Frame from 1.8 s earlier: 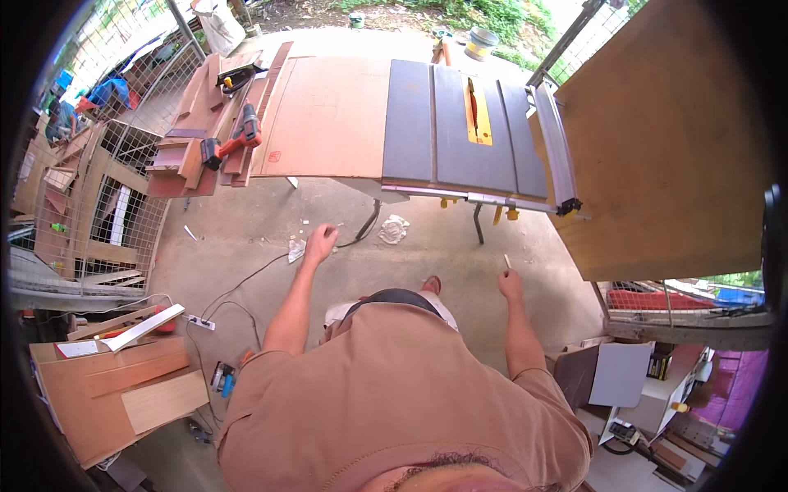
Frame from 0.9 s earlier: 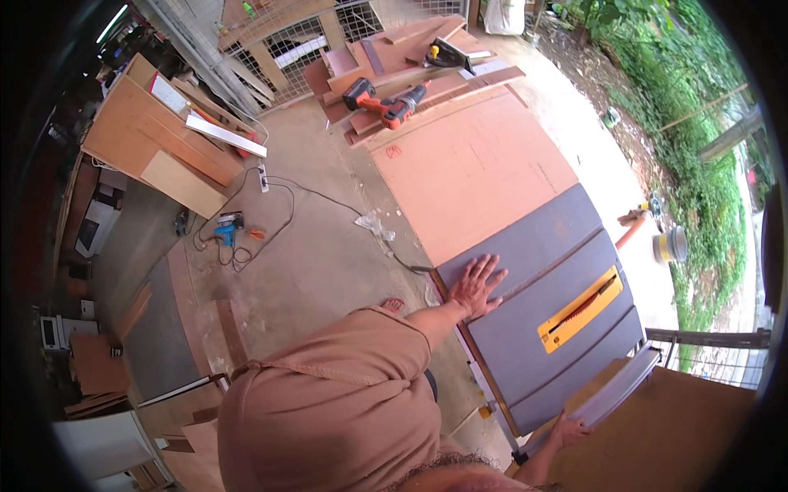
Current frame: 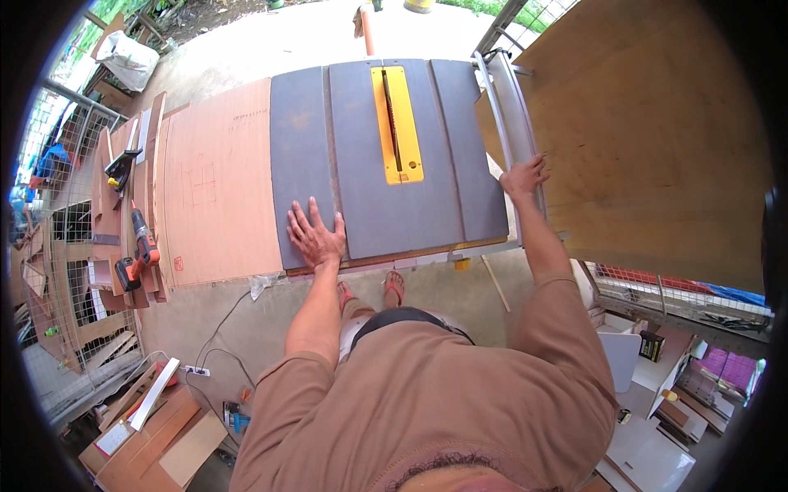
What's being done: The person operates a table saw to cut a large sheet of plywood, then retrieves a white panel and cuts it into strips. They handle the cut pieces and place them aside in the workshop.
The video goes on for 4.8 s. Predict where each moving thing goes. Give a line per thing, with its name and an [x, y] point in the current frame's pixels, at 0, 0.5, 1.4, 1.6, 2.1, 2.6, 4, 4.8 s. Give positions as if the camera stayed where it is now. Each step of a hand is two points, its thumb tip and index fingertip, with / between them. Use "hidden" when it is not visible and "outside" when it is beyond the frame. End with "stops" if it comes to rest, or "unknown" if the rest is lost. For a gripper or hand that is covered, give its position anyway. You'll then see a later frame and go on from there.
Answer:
aluminium table saw rip fence: [516, 125] [515, 124] [520, 143] [514, 137] [514, 156] [514, 156] [514, 156] [468, 145]
left hand: [336, 216]/[309, 198] [336, 216]/[309, 198] [335, 220]/[308, 203] [332, 215]/[305, 197] [325, 217]/[300, 200] [325, 218]/[299, 200] [333, 216]/[307, 199] [503, 171]/[472, 145]
right hand: [513, 172]/[523, 165] [511, 172]/[532, 154] [534, 153]/[538, 162] [526, 177]/[525, 177] [476, 232]/[467, 230] [491, 233]/[481, 227] [488, 168]/[495, 171] [494, 171]/[492, 184]

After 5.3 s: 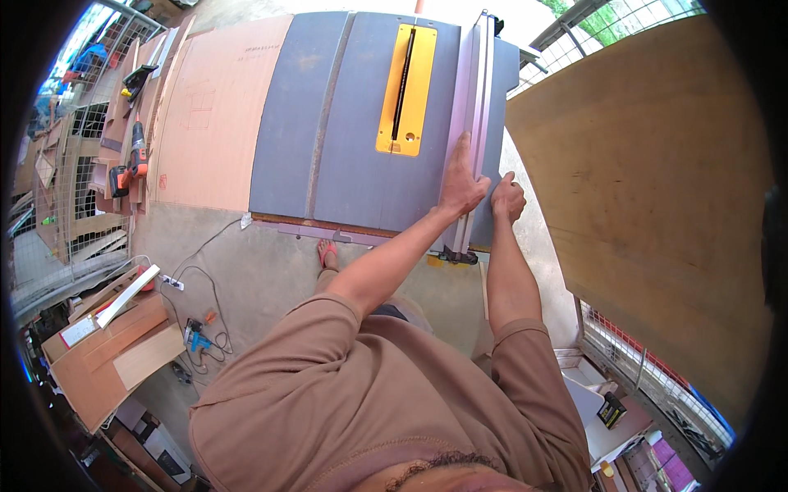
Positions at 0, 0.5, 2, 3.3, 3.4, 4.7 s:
left hand: [482, 175]/[463, 132] [486, 176]/[467, 134] [432, 174]/[426, 153] [451, 155]/[452, 138] [459, 159]/[460, 140] [358, 163]/[345, 142]
right hand: [513, 172]/[507, 186] [513, 172]/[507, 187] [513, 173]/[507, 187] [468, 173]/[504, 164] [468, 172]/[504, 164] [546, 267]/[548, 260]

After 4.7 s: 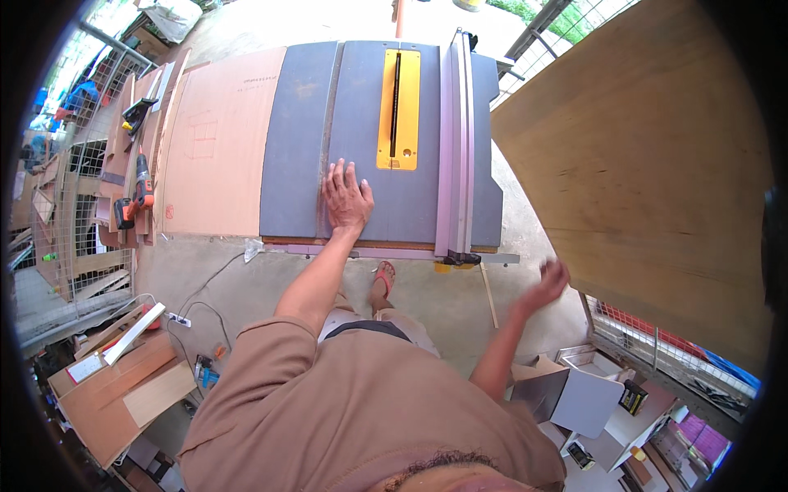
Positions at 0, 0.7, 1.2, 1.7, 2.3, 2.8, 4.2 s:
large brown plywood sheet: [646, 172] [646, 172] [646, 172] [646, 172] [646, 172] [646, 172] [700, 123]
wire mesh gate with steel frame: [542, 37] [542, 37] [542, 37] [542, 37] [542, 37] [542, 37] [663, 55]
left hand: [363, 183]/[349, 164] [361, 189]/[349, 167] [359, 192]/[347, 169] [355, 179]/[345, 161] [358, 125]/[342, 120] [523, 133]/[504, 113] [505, 147]/[501, 147]
right hand: [549, 261]/[550, 256] [469, 233]/[463, 233] [456, 238]/[449, 237] [453, 349]/[451, 352] [642, 271]/[656, 268] [709, 177]/[714, 180] [655, 51]/[665, 47]

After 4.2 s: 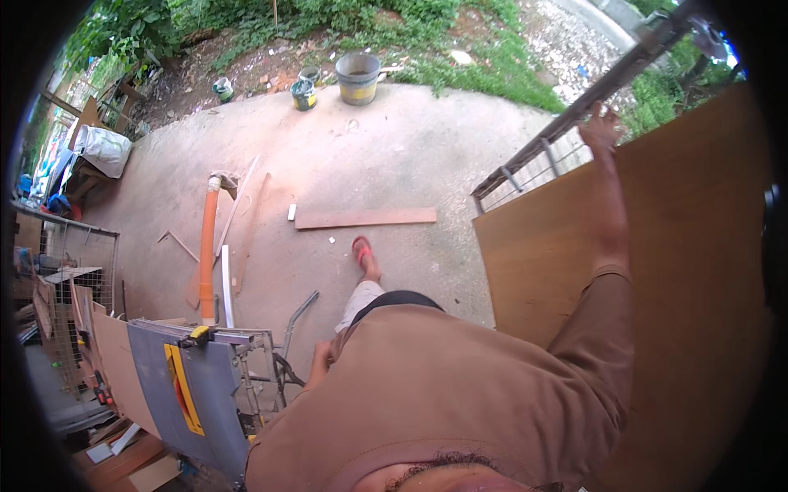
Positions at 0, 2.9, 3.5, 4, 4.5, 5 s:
large brown plywood sheet: [640, 283] hidden [557, 155] [556, 145] [592, 462] [592, 462]
wire mesh gate with steel frame: [579, 129] hidden [585, 165] [583, 162] [590, 153] hidden
long reddish plywood strip: [366, 219] [519, 172] [519, 175] [516, 179] [503, 181] hidden
left hand: [329, 342]/[329, 339] [518, 206]/[527, 184] [525, 206]/[531, 184] [511, 212]/[512, 188] [338, 239]/[327, 234] [393, 354]/[395, 358]

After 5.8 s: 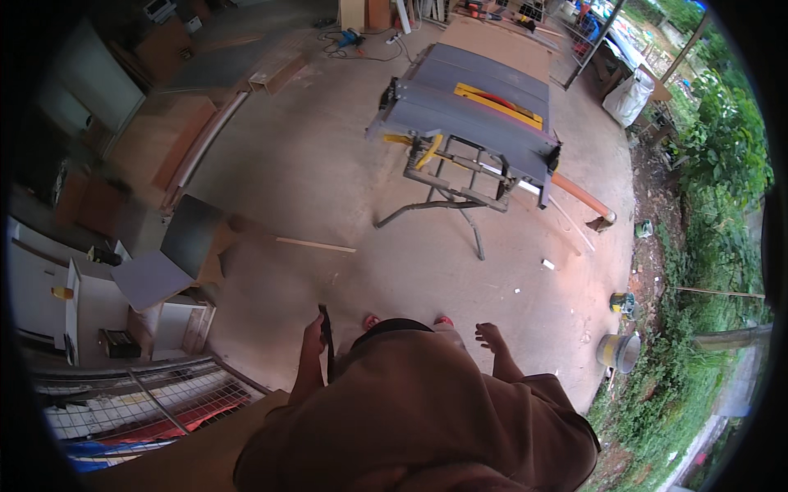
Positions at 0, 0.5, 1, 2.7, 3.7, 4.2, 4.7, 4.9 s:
left hand: [322, 315]/[326, 318] [303, 267]/[298, 275] [297, 271]/[298, 272] [280, 76]/[280, 80] [290, 70]/[289, 75] [295, 64]/[295, 68] [302, 60]/[302, 64] [302, 63]/[302, 67]
right hand: [475, 324]/[476, 327] [425, 215]/[427, 217] [330, 140]/[329, 144] [415, 112]/[428, 121] [405, 122]/[437, 123] [418, 112]/[441, 113] [438, 131]/[461, 136] [442, 143]/[465, 149]

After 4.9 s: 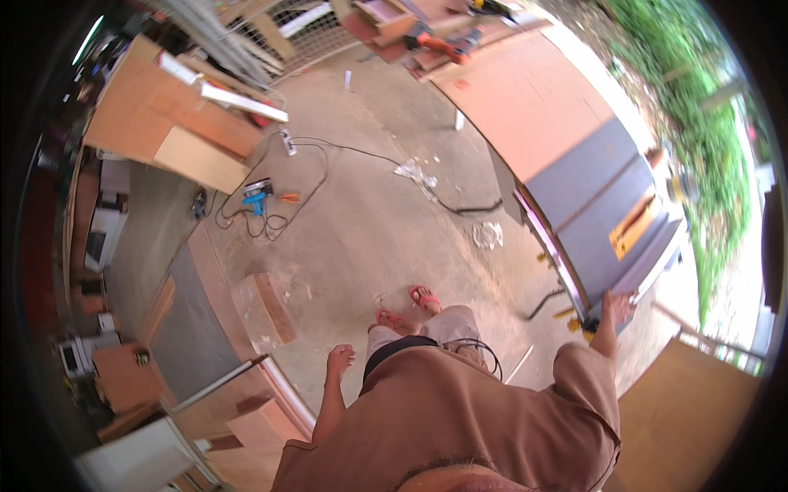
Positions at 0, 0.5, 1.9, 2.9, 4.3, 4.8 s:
left hand: [350, 346]/[352, 346] [358, 353]/[362, 354] [284, 214]/[288, 216] [255, 175]/[258, 178] [259, 118]/[260, 123] [270, 76]/[271, 80]
right hand: [611, 291]/[640, 291] [592, 272]/[610, 271] [379, 74]/[388, 71] [405, 32]/[413, 27] [355, 27]/[361, 27] [348, 23]/[356, 25]

